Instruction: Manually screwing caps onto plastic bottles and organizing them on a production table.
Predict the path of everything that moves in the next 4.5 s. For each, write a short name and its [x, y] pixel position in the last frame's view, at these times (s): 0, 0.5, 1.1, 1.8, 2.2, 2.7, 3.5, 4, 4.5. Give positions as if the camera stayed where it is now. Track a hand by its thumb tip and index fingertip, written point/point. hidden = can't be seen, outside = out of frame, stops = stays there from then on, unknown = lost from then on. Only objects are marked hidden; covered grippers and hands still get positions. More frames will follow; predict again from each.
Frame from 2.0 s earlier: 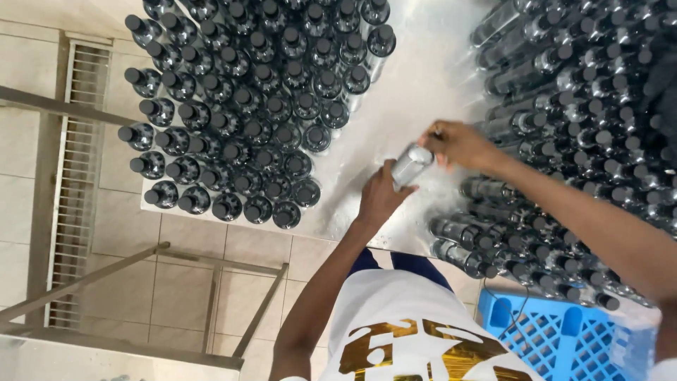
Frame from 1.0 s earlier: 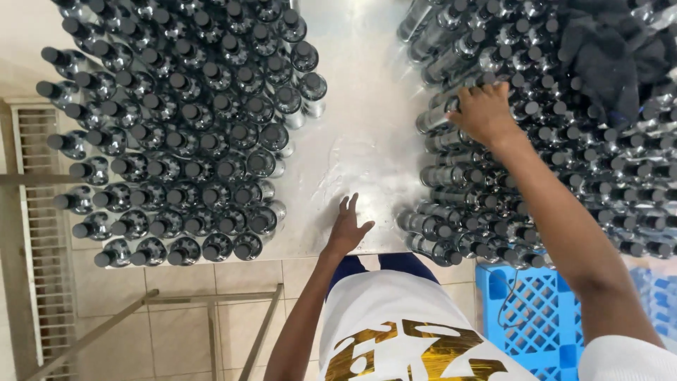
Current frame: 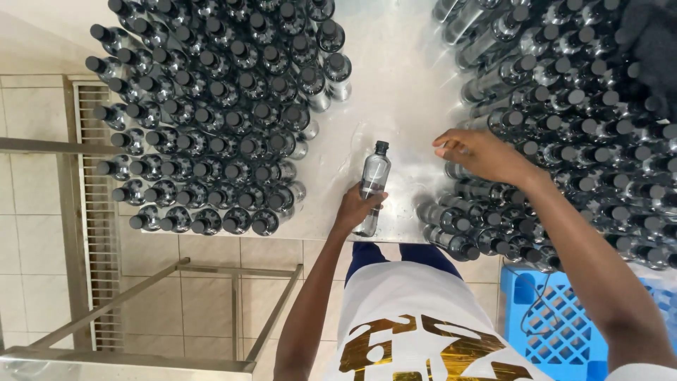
clear plastic bottle with black cap: [372, 188] [390, 206] [386, 228] [398, 195] [377, 176] [317, 108] stops
clear plastic bottle with black cap: hidden hidden hidden hidden hidden hidden [462, 13] [403, 81] [384, 190]
left hand: [386, 195]/[378, 191] [396, 231]/[394, 212] [389, 259]/[394, 239] [397, 226]/[391, 205] [378, 182]/[370, 161] [364, 221]/[344, 192] [369, 229]/[360, 205] [385, 208]/[364, 177] [399, 198]/[398, 188]
right hand: [438, 151]/[431, 146] [427, 180]/[423, 168] [423, 213]/[431, 189] [424, 157]/[443, 175] [401, 141]/[406, 147] [310, 109]/[319, 97] outside [418, 90]/[426, 67] [447, 129]/[437, 118]

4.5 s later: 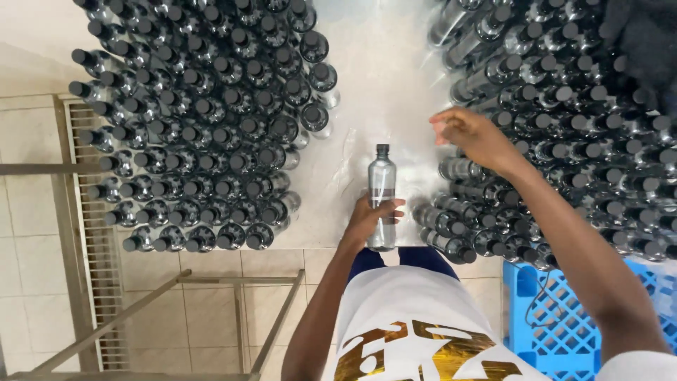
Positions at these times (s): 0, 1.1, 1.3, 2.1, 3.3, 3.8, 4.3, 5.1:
clear plastic bottle with black cap: [382, 195] [382, 238] [378, 248] [375, 242] [377, 285] [387, 185] [357, 115] [332, 107]
left hand: [398, 202]/[396, 192] [391, 274]/[396, 247] [386, 282]/[392, 259] [384, 270]/[384, 244] [369, 318]/[391, 315] [379, 183]/[386, 171] [352, 144]/[337, 130] [345, 189]/[331, 171]
right hand: [442, 131]/[431, 121] [426, 206]/[412, 201] [426, 236]/[412, 213] [433, 234]/[413, 204] [406, 229]/[426, 228] [435, 161]/[436, 171] [350, 111]/[362, 104] [461, 115]/[474, 95]

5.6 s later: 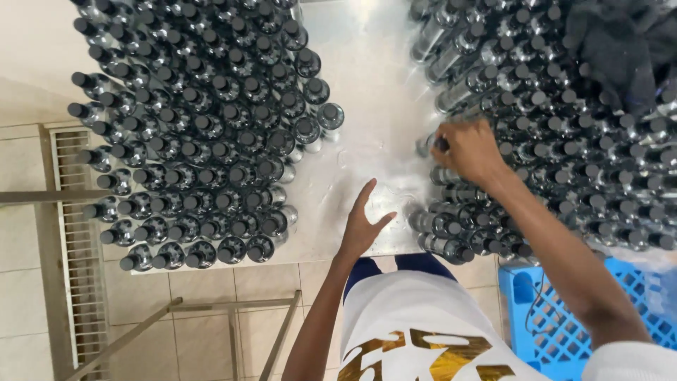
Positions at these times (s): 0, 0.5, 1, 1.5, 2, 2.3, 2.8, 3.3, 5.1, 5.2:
clear plastic bottle with black cap: [435, 144] [354, 205] [357, 208] [380, 232] [382, 245] [391, 246] [394, 256] [392, 191] hidden hidden
left hand: [395, 213]/[372, 177] [372, 213]/[363, 210] [373, 215]/[369, 210] [389, 263]/[393, 237] [385, 276]/[391, 255] [393, 278]/[398, 268] [382, 292]/[423, 298] [397, 208]/[381, 190] [378, 218]/[366, 198] [375, 222]/[364, 201]
right hand: [435, 150]/[444, 139] [428, 143]/[419, 147] [418, 190]/[414, 183] [417, 203]/[406, 196] [431, 233]/[418, 201] [434, 228]/[442, 216] [449, 275]/[441, 235] [421, 158]/[430, 168] unknown

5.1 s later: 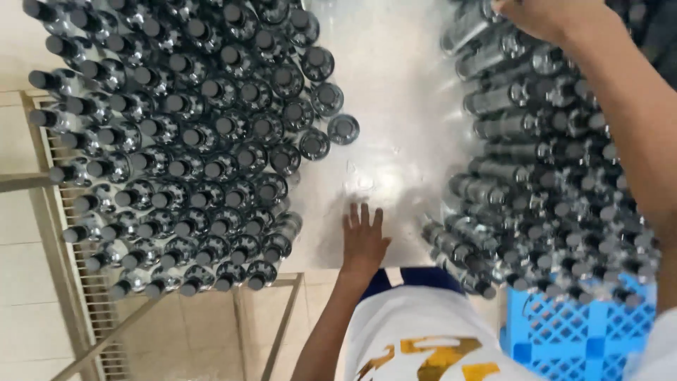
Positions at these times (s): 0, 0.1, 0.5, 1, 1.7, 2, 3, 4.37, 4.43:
clear plastic bottle with black cap: hidden [462, 13] [412, 183] [373, 228] [381, 245] [389, 288] outside hidden hidden
left hand: [393, 234]/[379, 208] [388, 238]/[377, 212] [418, 248]/[380, 191] [385, 231]/[378, 220] [396, 255]/[389, 235] [398, 304]/[400, 272] outside [385, 251]/[363, 222] [385, 251]/[364, 224]

